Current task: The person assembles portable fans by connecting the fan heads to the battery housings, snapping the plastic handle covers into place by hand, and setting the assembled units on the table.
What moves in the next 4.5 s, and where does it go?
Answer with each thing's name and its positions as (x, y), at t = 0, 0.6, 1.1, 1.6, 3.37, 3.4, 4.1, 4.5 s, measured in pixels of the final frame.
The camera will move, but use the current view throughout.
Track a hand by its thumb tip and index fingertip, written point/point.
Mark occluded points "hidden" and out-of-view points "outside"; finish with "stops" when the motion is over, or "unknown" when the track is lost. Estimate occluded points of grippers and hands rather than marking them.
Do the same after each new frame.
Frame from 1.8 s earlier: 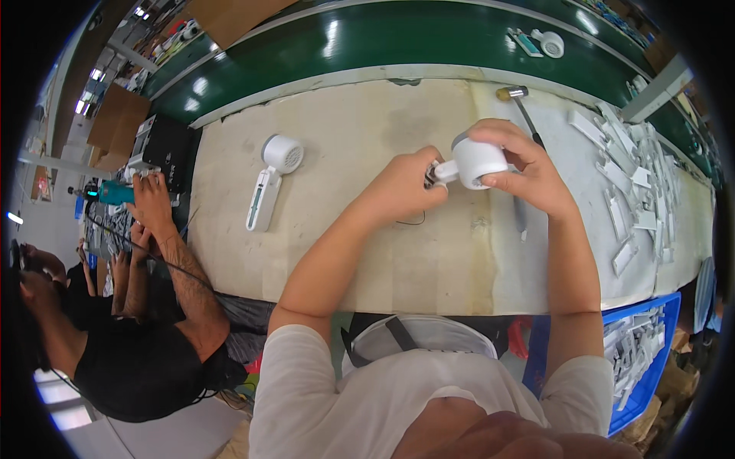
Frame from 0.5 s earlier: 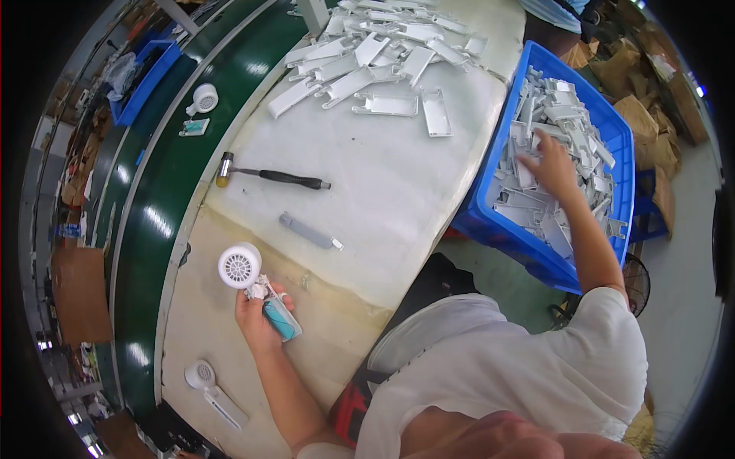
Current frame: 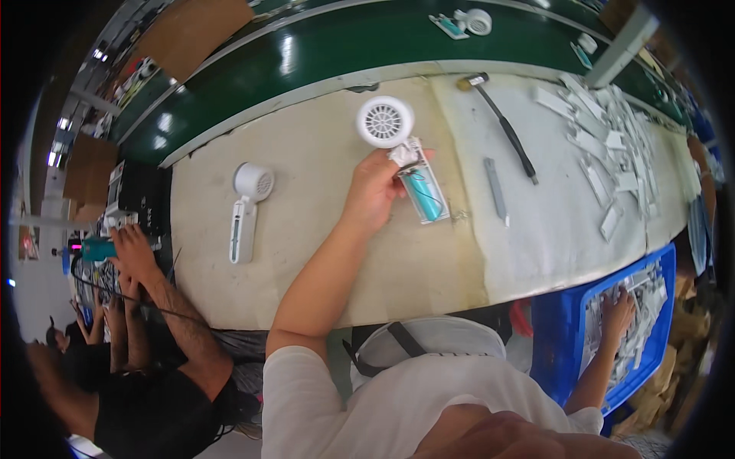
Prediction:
white portable fan with teal battery: (403, 155) (356, 114) (326, 76) (335, 105) (321, 146) (311, 145) (273, 186) (265, 191)
white portable fan with teal battery: (463, 23) (463, 23) (463, 23) (463, 23) (463, 23) (463, 23) (398, 36) (407, 126)
white plastic handle cover: hidden hidden (401, 169) (406, 152) (369, 157) (358, 158) hidden hidden
left hand: (400, 153)/(413, 141) (355, 118)/(366, 108) (331, 86)/(328, 71) (333, 110)/(336, 93) (333, 143)/(329, 123) (324, 144)/(320, 125) (296, 201)/(286, 175) (308, 141)/(324, 129)
right hand: (609, 298)/(624, 287) (649, 213)/(645, 201) (423, 162)/(406, 139) (427, 172)/(408, 136) (388, 177)/(404, 169) (382, 175)/(397, 166) (409, 43)/(409, 16) (436, 110)/(402, 88)

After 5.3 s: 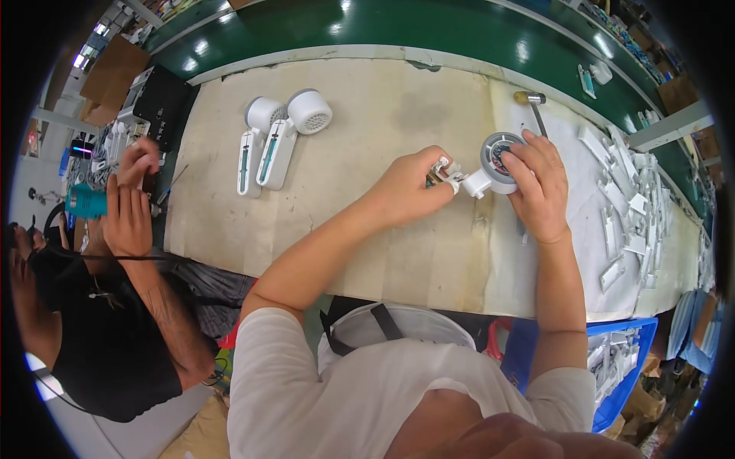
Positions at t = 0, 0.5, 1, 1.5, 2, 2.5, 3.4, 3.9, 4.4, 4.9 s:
white portable fan with teal battery: (473, 174) (472, 193) (514, 222) (419, 137) (425, 117) (424, 128) (393, 116) (378, 123) (320, 135) (291, 128)
white portable fan with teal battery: (594, 77) (594, 77) (594, 77) (594, 77) (594, 77) (594, 77) (594, 77) (594, 77) (594, 77) (534, 42)
white plastic handle cover: hidden hidden hidden hidden (486, 174) (450, 148) (426, 152) (414, 166) hidden hidden
left hand: (448, 186)/(448, 176) (441, 211)/(437, 188) (441, 230)/(440, 215) (416, 139)/(431, 134) (422, 125)/(434, 111) (432, 141)/(431, 122) (393, 129)/(390, 102) (387, 139)/(389, 112) (314, 152)/(303, 131) (361, 156)/(352, 125)
right hand: (515, 170)/(504, 153) (492, 214)/(493, 164) (485, 232)/(477, 186) (604, 226)/(613, 210) (487, 191)/(496, 137) (445, 157)/(454, 106) (436, 170)/(434, 170) (424, 186)/(446, 186) (507, 100)/(508, 91) (518, 60)/(529, 61)

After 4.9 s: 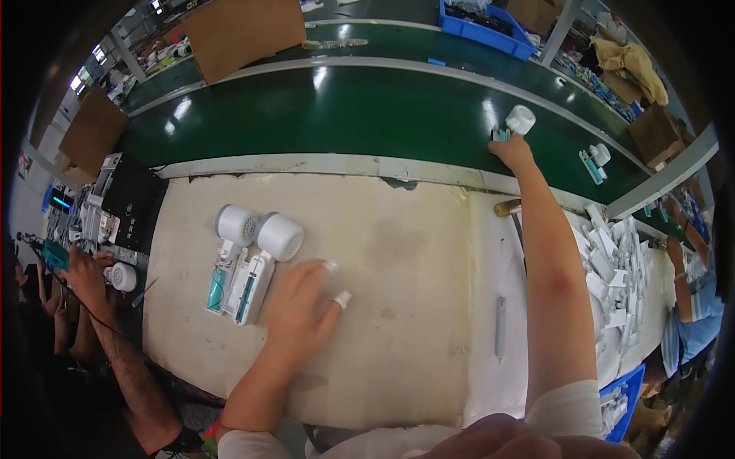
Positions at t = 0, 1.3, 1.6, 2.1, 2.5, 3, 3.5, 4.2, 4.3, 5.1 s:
white portable fan with teal battery: (511, 127) (415, 324) (429, 317) (437, 318) (442, 343) (401, 303) (389, 276) (365, 285) stops
white plastic handle cover: hidden hidden hidden hidden hidden hidden (576, 245) (405, 312) (399, 315) (395, 318)
left hand: (335, 298)/(323, 267) (394, 294)/(410, 294) (403, 307)/(412, 302) (414, 331)/(412, 316) (409, 352)/(408, 326) (396, 295)/(410, 285) (389, 278)/(402, 253) (388, 285)/(378, 253) (386, 285)/(374, 254) (361, 298)/(357, 250)
right hand: (493, 147)/(504, 145) (452, 345)/(446, 276) (475, 289)/(472, 278) (471, 315)/(471, 277) (459, 353)/(443, 326) (577, 269)/(586, 245) (576, 269)/(589, 241) (397, 312)/(402, 270) (387, 319)/(404, 276) (393, 348)/(415, 327)

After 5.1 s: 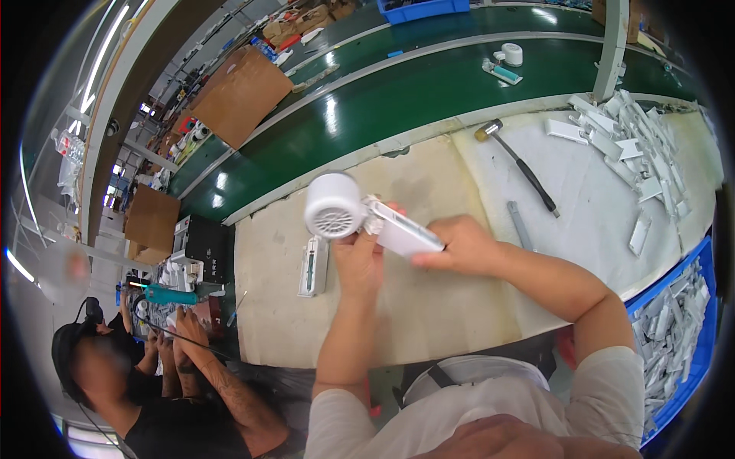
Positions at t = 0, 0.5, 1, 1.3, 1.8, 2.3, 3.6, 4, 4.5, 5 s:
white portable fan with teal battery: (367, 218) (322, 247) (308, 257) stops
white portable fan with teal battery: (504, 63) (504, 63) (468, 63) (352, 241) (365, 313) (392, 257) (459, 253) (418, 232) (348, 229) (339, 244)
white plastic handle cover: hidden hidden hidden hidden hidden hidden (607, 144) (594, 116) (391, 235) (369, 240)
left hand: (366, 223)/(358, 197) (326, 261)/(311, 243) (427, 230)/(431, 218) (397, 188)/(415, 179) (413, 219)/(440, 214) (423, 238)/(427, 230) (446, 266)/(453, 261) (414, 236)/(424, 224) (379, 223)/(381, 201) (386, 229)/(375, 210)
right hand: (418, 266)/(436, 248) (513, 86)/(530, 71) (492, 68)/(490, 63) (446, 194)/(430, 146) (461, 249)/(450, 189) (483, 208)/(457, 189) (497, 222)/(476, 198) (602, 143)/(597, 128) (431, 242)/(412, 199) (413, 244)/(387, 203)

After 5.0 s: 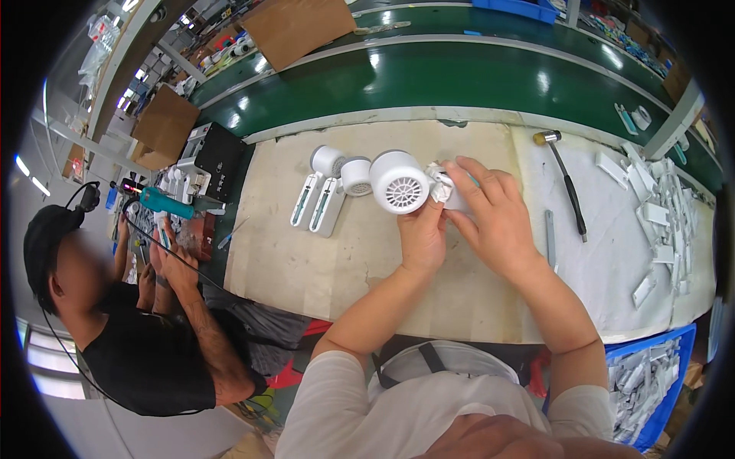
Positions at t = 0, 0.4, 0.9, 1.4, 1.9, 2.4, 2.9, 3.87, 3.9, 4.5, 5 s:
white portable fan with teal battery: (423, 187) (411, 183) (420, 185) (428, 182) (432, 193) (443, 197) (425, 188) (430, 194) (427, 193) (430, 188) (346, 197)
white portable fan with teal battery: (633, 118) (633, 118) (633, 118) (633, 118) (633, 118) (633, 118) (633, 118) (633, 118) (633, 118) (633, 118) (583, 96)
white plastic handle cover: (456, 195) (473, 196) (485, 199) (487, 194) (485, 194) (497, 199) (488, 198) (496, 215) (493, 213) (491, 212) hidden
left hand: (438, 192)/(429, 169) (415, 185)/(414, 162) (415, 186)/(423, 164) (417, 179)/(432, 165) (439, 193)/(436, 171) (459, 204)/(448, 178) (423, 186)/(421, 164) (434, 192)/(432, 173) (433, 191)/(429, 172) (436, 191)/(432, 169) (340, 214)/(328, 184)
right hand: (459, 216)/(454, 167) (472, 204)/(471, 192) (464, 230)/(476, 216) (475, 238)/(478, 192) (490, 218)/(492, 187) (494, 215)/(499, 189) (488, 220)/(487, 188) (499, 194)/(482, 198) (503, 188)/(482, 200) (468, 243)/(478, 233) (569, 106)/(582, 114)

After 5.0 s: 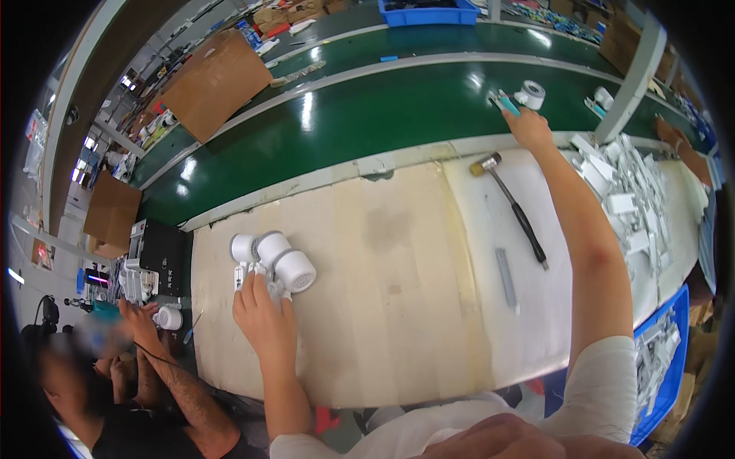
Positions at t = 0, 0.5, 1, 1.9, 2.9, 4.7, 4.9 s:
white portable fan with teal battery: (518, 100) (494, 99) (377, 320) (392, 346) (488, 363) (342, 311) (330, 327)
white plastic handle cover: hidden hidden hidden hidden hidden (442, 249) (399, 268)
left hand: (281, 302)/(260, 278) (371, 300)/(371, 278) (375, 253)/(401, 235) (394, 277)/(414, 270) (425, 323)/(417, 302) (362, 256)/(373, 234) (364, 262)/(365, 234)
right hand: (505, 115)/(520, 118) (496, 108)/(495, 100) (424, 300)/(410, 249) (444, 297)/(429, 241) (465, 314)/(441, 280) (465, 256)/(455, 210) (420, 282)/(395, 247)

